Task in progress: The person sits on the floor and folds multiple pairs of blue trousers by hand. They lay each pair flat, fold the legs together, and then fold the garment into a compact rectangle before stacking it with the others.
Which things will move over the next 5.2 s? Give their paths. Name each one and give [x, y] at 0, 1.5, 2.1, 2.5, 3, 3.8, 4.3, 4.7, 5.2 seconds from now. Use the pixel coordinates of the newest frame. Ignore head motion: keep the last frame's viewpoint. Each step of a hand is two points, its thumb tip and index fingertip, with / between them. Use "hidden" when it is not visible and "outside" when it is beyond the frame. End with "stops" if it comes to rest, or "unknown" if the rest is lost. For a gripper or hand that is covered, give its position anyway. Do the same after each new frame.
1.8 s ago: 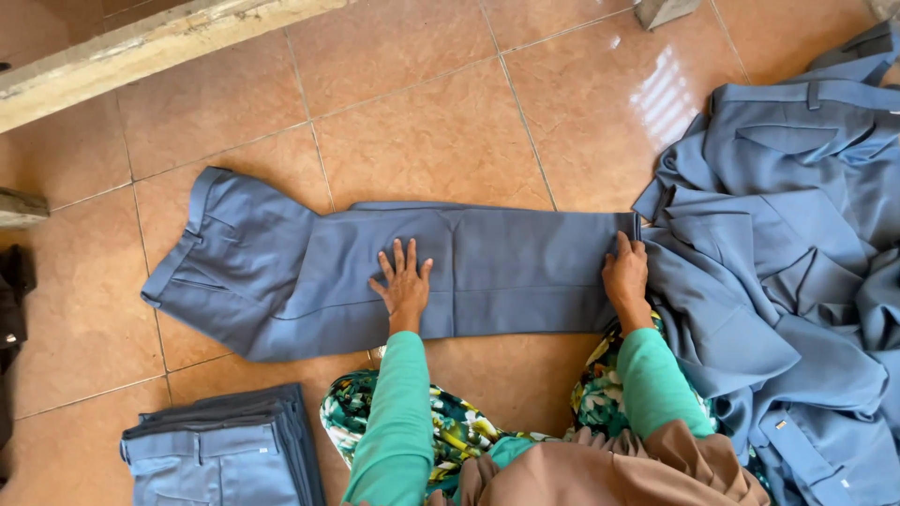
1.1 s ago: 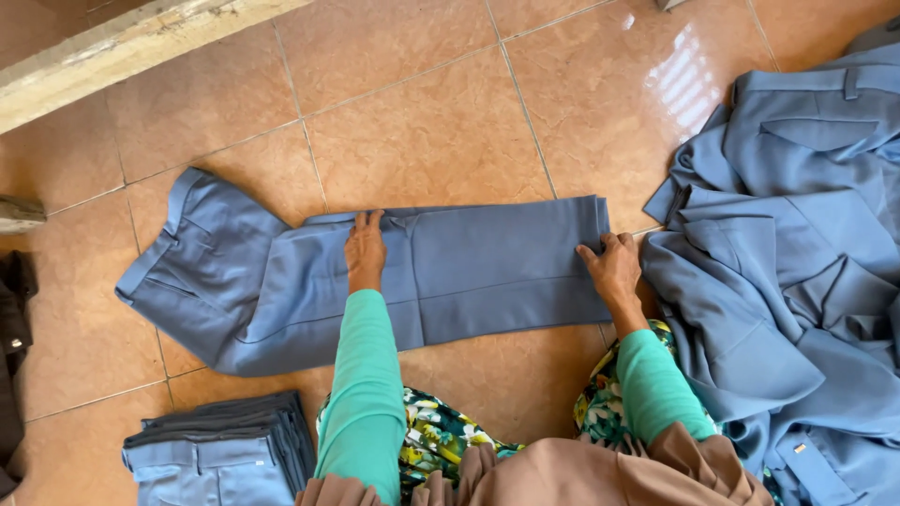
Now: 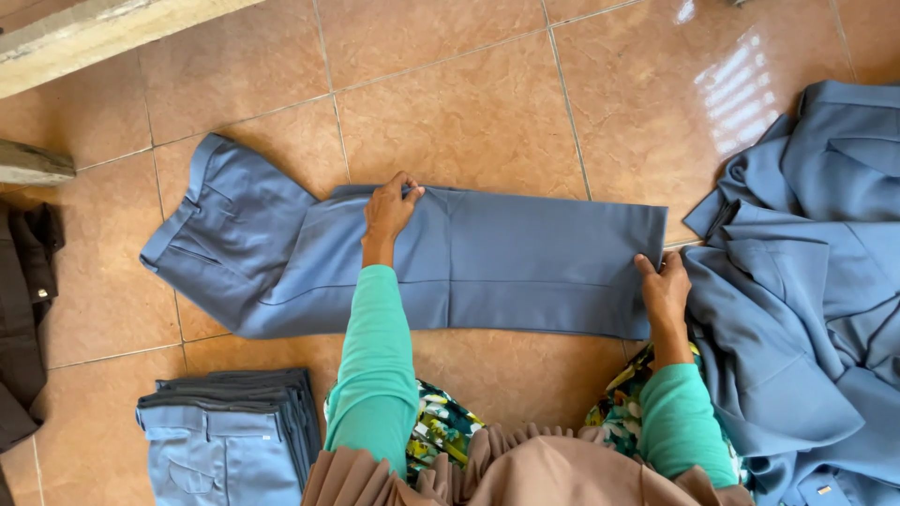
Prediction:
blue trousers: [401, 260] [449, 332] [441, 277] [430, 294] [425, 286] [482, 304] [508, 292] [524, 292] [507, 294]
left hand: [422, 190]/[415, 190] [587, 346]/[588, 321] [574, 375]/[552, 366] [428, 312]/[395, 308] [428, 333]/[412, 315] [581, 374]/[569, 363] [530, 360]/[536, 354] [446, 312]/[435, 305] [455, 332]/[425, 325]
right hand: [639, 256]/[652, 261] [716, 424]/[809, 347] [529, 316]/[543, 287] [598, 347]/[633, 318] [608, 320]/[625, 296] [463, 307]/[471, 265] [553, 333]/[543, 300] [548, 358]/[554, 320] [524, 401]/[532, 337]

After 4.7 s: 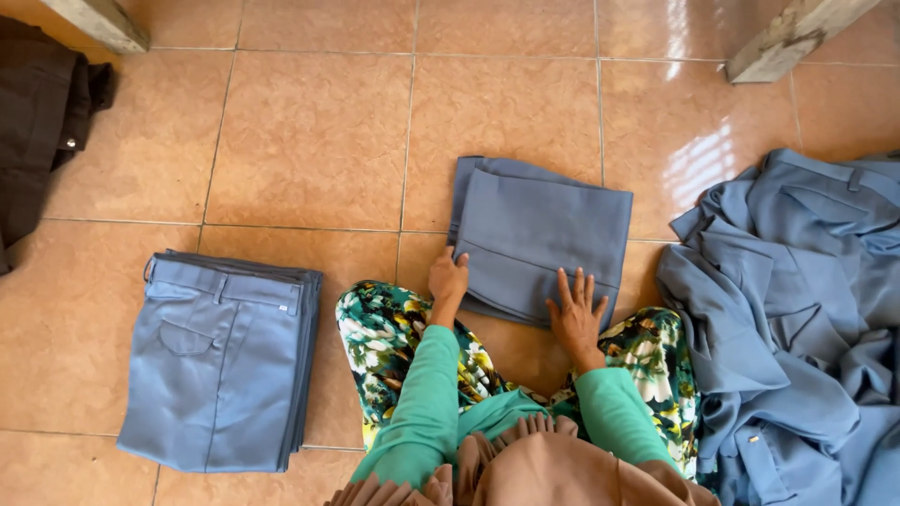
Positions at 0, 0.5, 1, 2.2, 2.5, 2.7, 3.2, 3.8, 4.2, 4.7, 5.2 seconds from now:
blue trousers: [541, 242] [524, 242] [461, 252] [513, 268] [515, 271] [457, 269] [199, 377] [206, 376] [205, 385] stops
left hand: [463, 254]/[452, 249] [465, 275]/[435, 269] [447, 266]/[440, 259] [503, 313]/[482, 306] [478, 305]/[479, 299] [390, 314]/[390, 300] [193, 480]/[178, 476] [172, 467]/[125, 476] [262, 341]/[232, 324] [308, 298]/[278, 277] [465, 271]/[453, 248]
right hand: [548, 303]/[561, 270] [521, 334]/[540, 280] [535, 329]/[514, 296] [571, 257]/[575, 258] [591, 229]/[596, 229] [522, 191]/[533, 183] [267, 300]/[286, 275] [293, 291]/[298, 266] [274, 337]/[248, 313] [318, 296]/[302, 265] [469, 268]/[478, 237]

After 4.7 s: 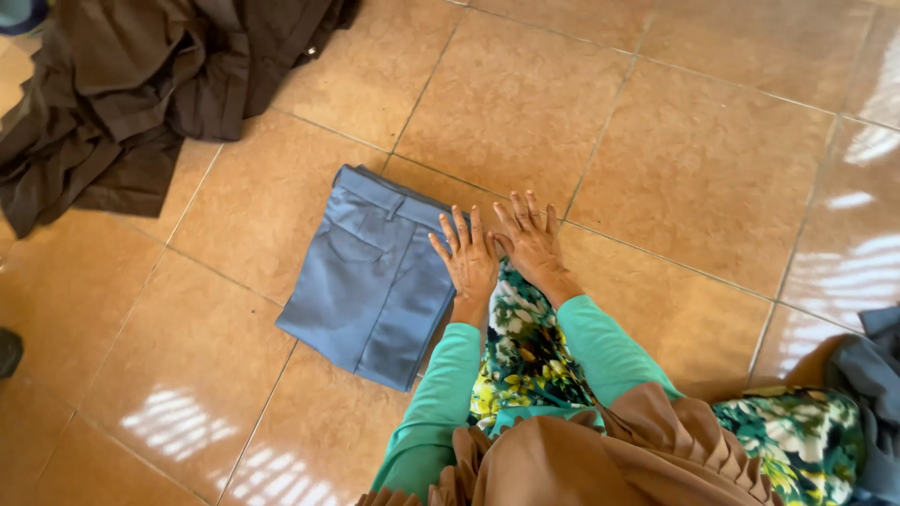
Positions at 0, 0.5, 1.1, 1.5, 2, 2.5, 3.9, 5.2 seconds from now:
left hand: [489, 234]/[474, 207] [630, 263]/[622, 239] outside outside outside outside outside [814, 285]/[806, 290]
right hand: [494, 236]/[495, 204] [634, 263]/[654, 237] outside outside outside outside outside [891, 421]/[877, 415]

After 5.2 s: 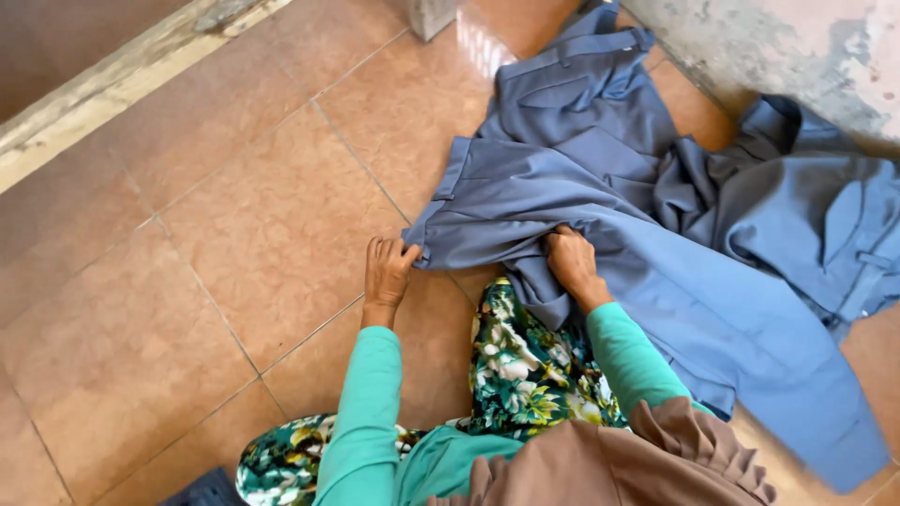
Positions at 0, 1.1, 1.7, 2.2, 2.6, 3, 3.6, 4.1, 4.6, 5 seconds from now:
blue trousers: [640, 267] [375, 278] [305, 318] [266, 346] [278, 338] [267, 347] [275, 341] [277, 345] [275, 336] [304, 329]
left hand: [411, 249]/[412, 257] [209, 398]/[222, 412] [201, 403]/[226, 392] [283, 381]/[261, 370] [330, 380]/[322, 359] [326, 377]/[317, 369] [310, 380]/[305, 380] [338, 382]/[332, 380] [347, 384]/[324, 353] [440, 326]/[440, 298]
right hand: [552, 244]/[547, 246] [370, 331]/[374, 334] [371, 343]/[369, 345] [410, 287]/[407, 270] [420, 268]/[430, 246] [353, 337]/[351, 327] [440, 267]/[447, 256] [437, 276]/[451, 254] [429, 271]/[436, 255] [413, 255]/[411, 218]

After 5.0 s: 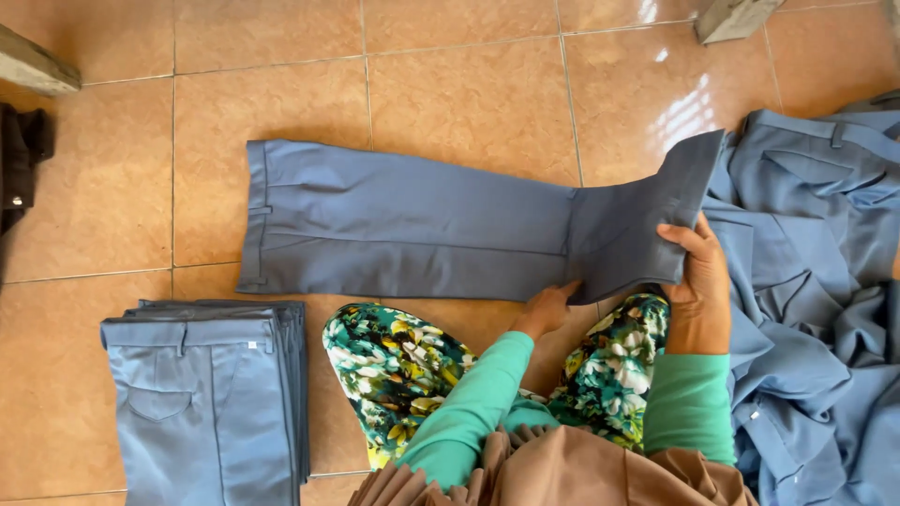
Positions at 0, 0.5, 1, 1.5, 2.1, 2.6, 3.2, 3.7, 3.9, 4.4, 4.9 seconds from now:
blue trousers: [471, 232] [421, 226] [414, 227] [544, 230] [515, 232] [508, 235] [416, 267] [476, 243] [479, 239] [485, 261] [383, 258]
left hand: [568, 303]/[577, 278] [427, 243]/[426, 253] [423, 272]/[421, 249] [561, 275]/[563, 262] [443, 259]/[435, 255] [460, 281]/[433, 274] [444, 261]/[421, 254] [499, 309]/[502, 337] [494, 300]/[482, 307] [479, 322]/[462, 314] [300, 359]/[288, 339]
right hand: [654, 230]/[667, 195] [502, 243]/[506, 223] [558, 258]/[573, 245] [630, 222]/[645, 187] [530, 290]/[542, 261] [528, 325]/[540, 277] [493, 321]/[487, 305] [519, 302]/[521, 294] [517, 299]/[514, 291] [547, 231]/[562, 234] [402, 197]/[406, 174]

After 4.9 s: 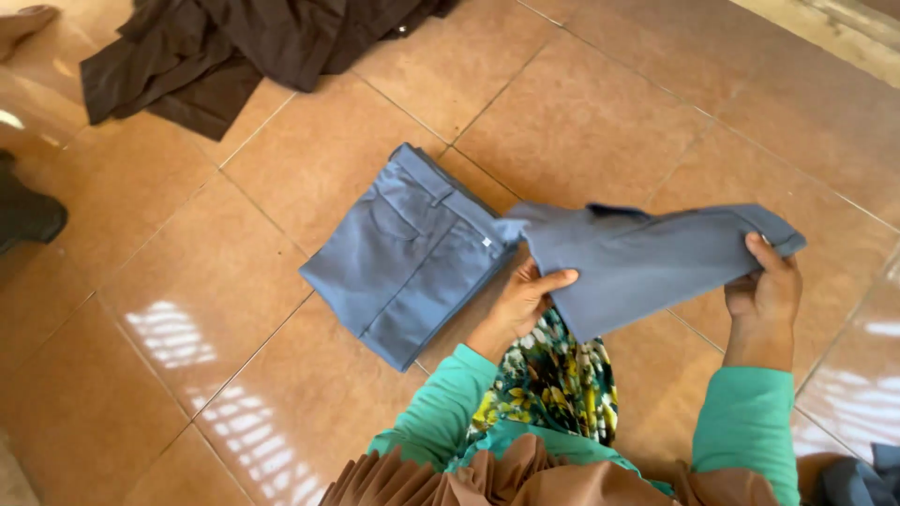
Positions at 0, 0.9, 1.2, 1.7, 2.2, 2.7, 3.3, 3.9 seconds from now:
blue trousers: [650, 264] [412, 254] [412, 256] [412, 244] [412, 244] [412, 244] [412, 244] hidden
left hand: [573, 278]/[568, 258] [368, 327]/[336, 317] [372, 331]/[339, 323] [428, 254]/[411, 228] [463, 253]/[452, 227] [595, 265]/[597, 237] [773, 422]/[790, 396] outside
right hand: [745, 238]/[760, 225] [479, 257]/[507, 231] [479, 256]/[508, 229] [474, 241]/[475, 209] [470, 260]/[466, 226] [591, 272]/[613, 241] [767, 426]/[821, 420] outside

